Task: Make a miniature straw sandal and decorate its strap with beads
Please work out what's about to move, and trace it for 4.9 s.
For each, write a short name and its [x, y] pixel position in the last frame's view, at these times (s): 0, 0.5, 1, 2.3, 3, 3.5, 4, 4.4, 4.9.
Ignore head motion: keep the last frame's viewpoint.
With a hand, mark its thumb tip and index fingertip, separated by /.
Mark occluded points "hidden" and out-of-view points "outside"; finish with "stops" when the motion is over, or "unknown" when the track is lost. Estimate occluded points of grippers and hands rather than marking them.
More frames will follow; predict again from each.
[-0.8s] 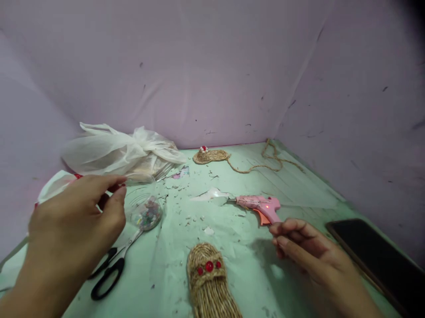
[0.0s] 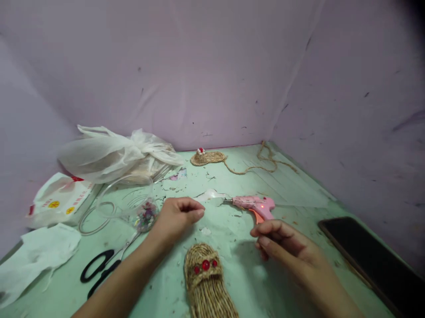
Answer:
left hand: [202, 214]/[203, 214] [200, 214]/[198, 212] [206, 217]/[200, 225] [204, 218]/[196, 241] [203, 210]/[198, 232] [202, 207]/[196, 230] [200, 210]/[195, 227] [199, 207]/[199, 214] [204, 213]/[204, 214]
right hand: [255, 233]/[255, 232] [200, 217]/[194, 213] [207, 218]/[200, 221] [201, 230]/[208, 232] [206, 226]/[202, 223] [200, 219]/[196, 226] [201, 223]/[191, 227] [204, 210]/[199, 214] [204, 219]/[196, 220]

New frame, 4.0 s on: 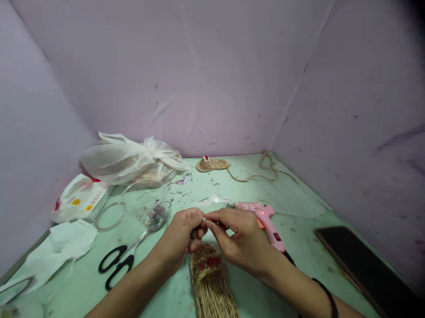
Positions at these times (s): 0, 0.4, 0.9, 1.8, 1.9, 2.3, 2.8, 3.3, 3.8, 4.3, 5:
left hand: [208, 212]/[203, 227] [208, 209]/[207, 215] [211, 215]/[211, 216] [208, 216]/[206, 233] [208, 217]/[206, 233] [212, 226]/[201, 239] [210, 222]/[207, 239] [208, 211]/[201, 234] [200, 229]/[212, 228] [212, 221]/[201, 245] [202, 220]/[212, 220]
right hand: [209, 223]/[200, 226] [211, 212]/[207, 215] [211, 220]/[204, 221] [211, 224]/[210, 234] [212, 225]/[211, 235] [217, 235]/[212, 244] [218, 232]/[219, 239] [210, 218]/[205, 223] [212, 219]/[216, 234] [218, 226]/[213, 239] [210, 215]/[215, 226]

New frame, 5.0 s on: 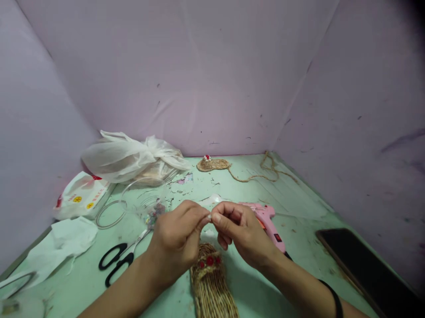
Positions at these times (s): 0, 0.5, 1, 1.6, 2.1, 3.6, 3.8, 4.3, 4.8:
pink hot glue gun: [264, 214] [264, 214] [264, 214] [264, 214] [264, 214] [279, 229] [278, 240] [276, 251] [272, 252]
small white bead: [210, 216] hidden hidden [212, 224] [211, 224] [198, 244] [197, 244] [200, 247] [201, 248]
left hand: [202, 219]/[212, 219] [199, 211]/[192, 233] [191, 202]/[192, 214] [218, 225]/[213, 242] [219, 226]/[213, 234] [202, 240]/[196, 250] [202, 243]/[197, 251] [202, 248]/[199, 253] [202, 248]/[199, 255]
right hand: [211, 214]/[216, 225] [207, 235]/[209, 248] [184, 296]/[185, 291] [218, 229]/[210, 225] [214, 227]/[212, 231] [283, 253]/[274, 253] [285, 260]/[270, 252] [287, 265]/[262, 255] [283, 268]/[259, 257]

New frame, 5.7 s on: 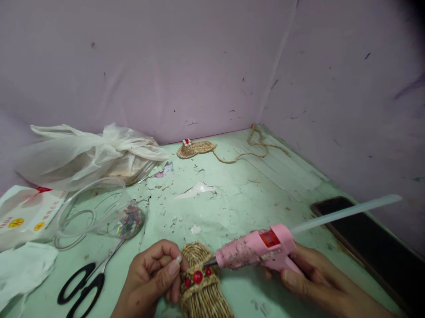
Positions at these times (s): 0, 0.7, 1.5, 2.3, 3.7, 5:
straw sandal with red beads: [202, 287] [202, 287] [216, 291] [212, 286] [212, 289] [219, 307]
pink hot glue gun: [264, 248] [262, 192] [258, 196] stops
small white bead: [180, 259] [179, 257] [175, 260] [191, 291] [193, 291] [227, 278]
left hand: [182, 260]/[181, 266] [181, 261]/[179, 264] [173, 277]/[169, 284] outside [181, 308]/outside [157, 231]/[160, 238]
right hand: [276, 267]/[259, 266] [266, 212]/[265, 219] [221, 289]/[201, 259] [232, 297]/[206, 254] [230, 301]/[205, 256] [240, 300]/[231, 295]

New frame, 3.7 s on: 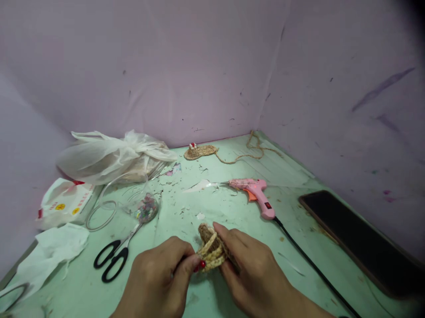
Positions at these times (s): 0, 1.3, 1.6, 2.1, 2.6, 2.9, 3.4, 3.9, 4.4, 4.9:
straw sandal with red beads: [214, 251] [217, 264] [209, 263] stops
small white bead: [200, 259] [227, 251] [227, 251] hidden hidden hidden hidden hidden hidden hidden
left hand: [193, 256]/[192, 272] [172, 212]/[173, 219] [181, 207]/[185, 211] [188, 207]/[184, 206] [187, 208]/[181, 210] [183, 204]/[183, 217] [181, 210]/[176, 232] [178, 220]/[170, 237] [183, 210]/[182, 227] [179, 210]/[176, 220]
right hand: [228, 257]/[209, 225] [236, 264]/[229, 260] [245, 248]/[236, 241] [203, 211]/[195, 204] [187, 213]/[182, 213] [187, 212]/[181, 215] [186, 212]/[179, 214] [190, 218]/[185, 226] [188, 210]/[187, 223] [179, 212]/[173, 211]

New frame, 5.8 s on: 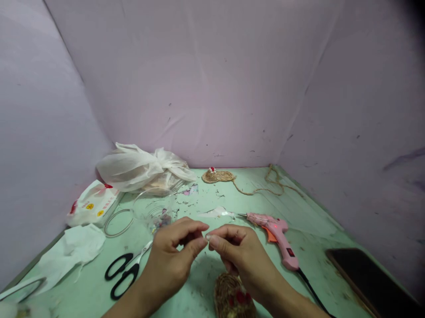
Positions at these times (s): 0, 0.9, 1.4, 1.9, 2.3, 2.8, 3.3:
small white bead: [207, 237] [209, 252] [206, 243] hidden hidden hidden hidden
left hand: [207, 236]/[209, 235] [202, 255]/[206, 266] [206, 240]/[206, 251] [200, 256]/[210, 263] [208, 253]/[205, 277] [206, 236]/[197, 251] [199, 224]/[198, 240]
right hand: [205, 237]/[208, 246] [207, 248]/[213, 263] [207, 243]/[209, 258] [215, 261]/[219, 279] [217, 268]/[223, 288] [229, 268]/[236, 291] unknown

